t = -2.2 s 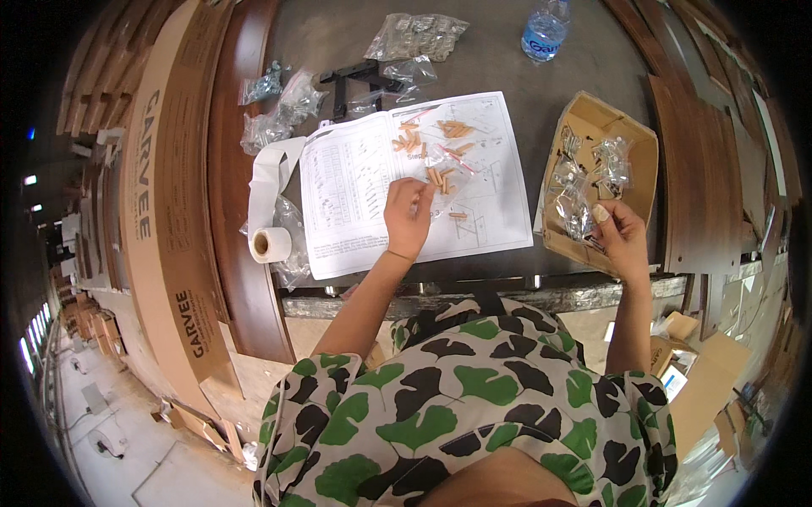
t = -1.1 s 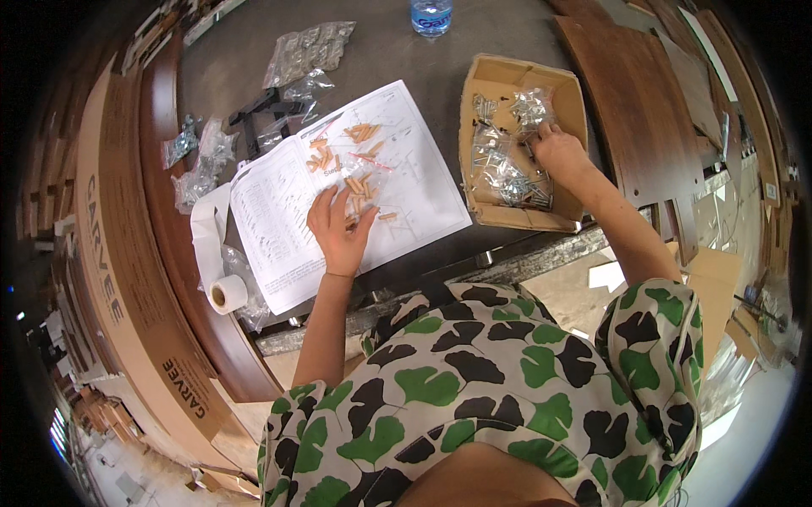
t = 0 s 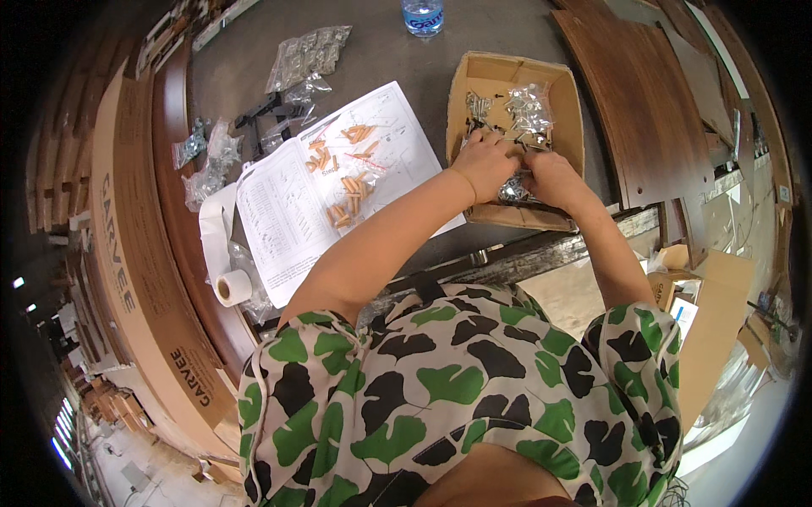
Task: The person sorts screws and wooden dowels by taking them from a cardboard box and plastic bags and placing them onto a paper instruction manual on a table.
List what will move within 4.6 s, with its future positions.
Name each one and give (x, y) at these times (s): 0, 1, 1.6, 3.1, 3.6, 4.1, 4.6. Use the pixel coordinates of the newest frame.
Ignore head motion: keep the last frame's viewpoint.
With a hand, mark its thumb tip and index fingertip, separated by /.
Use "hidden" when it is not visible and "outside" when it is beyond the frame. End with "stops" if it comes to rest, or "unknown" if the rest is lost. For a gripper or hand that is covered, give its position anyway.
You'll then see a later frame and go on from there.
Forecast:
clear bag of long screws: (507, 181) (485, 138) stops
left hand: (493, 186)/(512, 163) (481, 188)/(483, 191) (482, 131)/(508, 149) (487, 181)/(501, 198) (486, 174)/(508, 194) (495, 184)/(511, 216) (492, 180)/(505, 215)
right hand: (528, 179)/(532, 171) (516, 169)/(516, 163) (516, 160)/(510, 158) (527, 177)/(525, 167) (543, 160)/(544, 150) (546, 163)/(543, 154) (547, 191)/(536, 180)

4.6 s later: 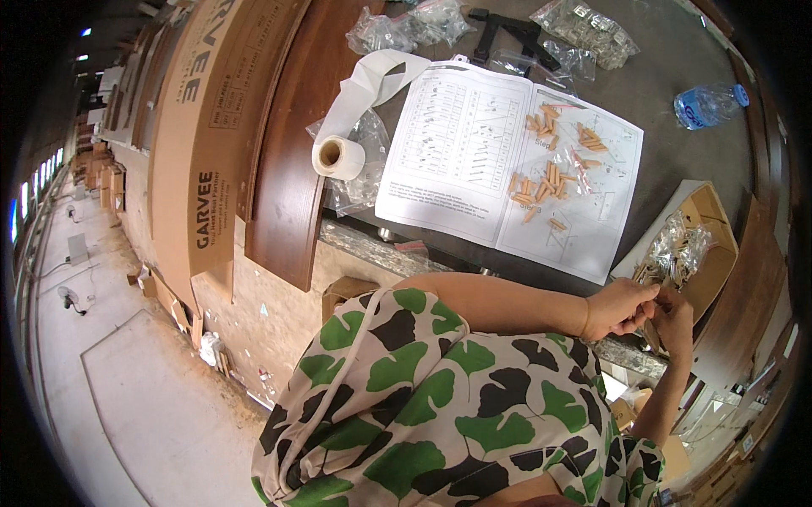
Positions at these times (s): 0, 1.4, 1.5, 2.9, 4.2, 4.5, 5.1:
handful of wooden dowels: hidden (613, 303) (614, 303) (628, 303) (614, 298) (625, 281) (640, 292)
left hand: (656, 284)/(644, 315) (636, 275)/(628, 298) (636, 275)/(628, 298) (646, 267)/(654, 297) (635, 268)/(633, 293) (643, 252)/(643, 277) (651, 262)/(652, 287)
right hand: (657, 309)/(657, 294) (649, 301)/(650, 288) (648, 299)/(650, 287) (686, 300)/(682, 289) (676, 268)/(682, 265) (685, 269)/(689, 268) (665, 303)/(663, 299)

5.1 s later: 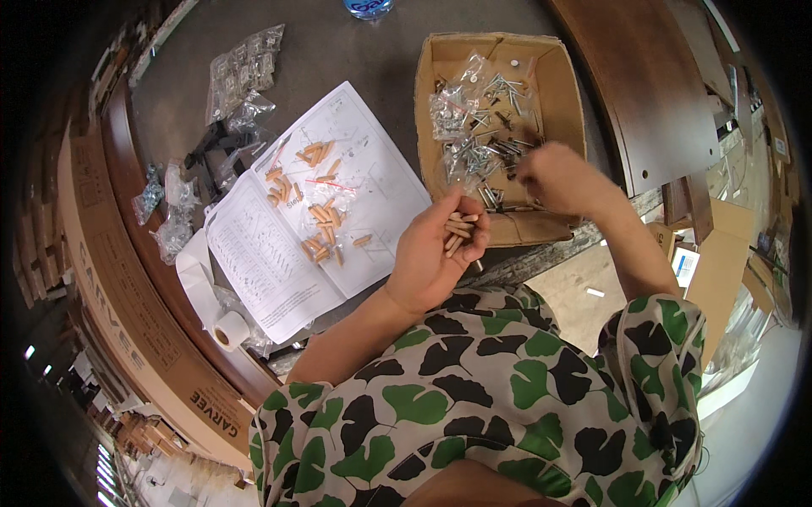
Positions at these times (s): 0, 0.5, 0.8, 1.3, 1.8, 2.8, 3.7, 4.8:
handful of wooden dowels: (459, 231) (425, 237) (411, 235) (404, 241) (450, 243) (395, 252) (410, 265) (392, 341)
clear bag of long screws: (467, 160) (467, 160) (467, 160) (467, 160) (467, 160) (467, 160) (465, 157) (508, 155)
small clear bag of silver fittings: (454, 106) (454, 106) (454, 106) (454, 106) (454, 106) (454, 106) (500, 90) (507, 82)
left hand: (443, 192)/(470, 210) (410, 194)/(431, 218) (393, 195)/(415, 217) (386, 201)/(407, 224) (429, 206)/(464, 216) (385, 213)/(396, 238) (402, 225)/(419, 248) (363, 317)/(386, 329)
right hand: (535, 177)/(531, 175) (534, 197)/(536, 190) (527, 200)/(529, 199) (533, 196)/(531, 190) (487, 211)/(479, 199) (474, 204)/(477, 196) (496, 162)/(481, 128) (504, 132)/(483, 100)

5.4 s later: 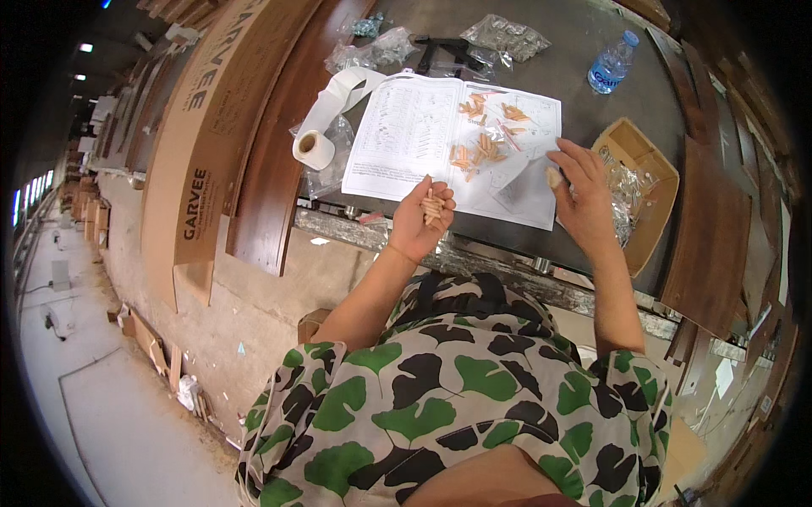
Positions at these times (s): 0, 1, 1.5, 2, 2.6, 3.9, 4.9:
empty clear plastic bag: (521, 180) hidden hidden hidden (520, 160) (511, 156) (520, 126)
left hand: (427, 181)/(441, 190) (529, 168)/(530, 163) (458, 168)/(451, 150) (449, 175)/(446, 165) (440, 135)/(437, 131) (514, 185)/(499, 125) (527, 153)/(506, 99)
right hand: (561, 176)/(556, 153) (530, 155)/(510, 151) (505, 138)/(504, 129) (459, 163)/(463, 138) (460, 155)/(467, 152) (515, 151)/(518, 154) (524, 127)/(528, 129)

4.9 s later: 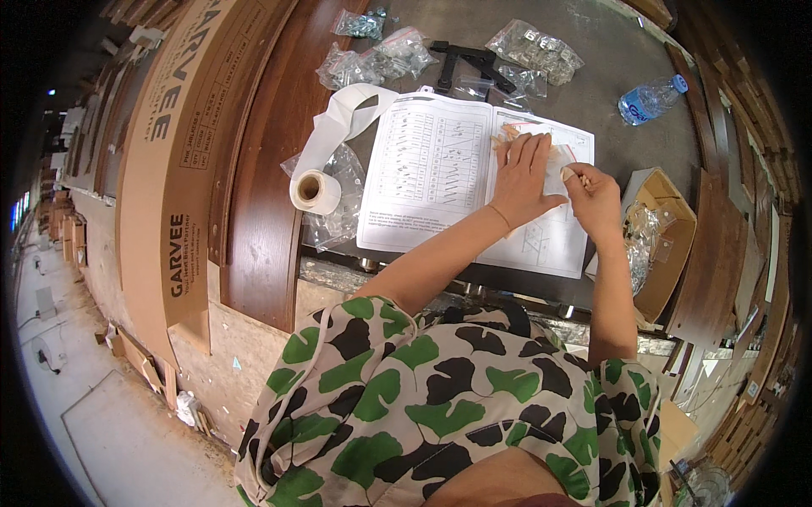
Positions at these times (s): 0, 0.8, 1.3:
empty clear plastic bag: (558, 170) (572, 213) (569, 218)
left hand: (561, 197)/(548, 139) (573, 221)/(581, 180) (571, 235)/(578, 191)
right hand: (566, 175)/(566, 174) (582, 221)/(566, 210) (583, 222)/(569, 211)

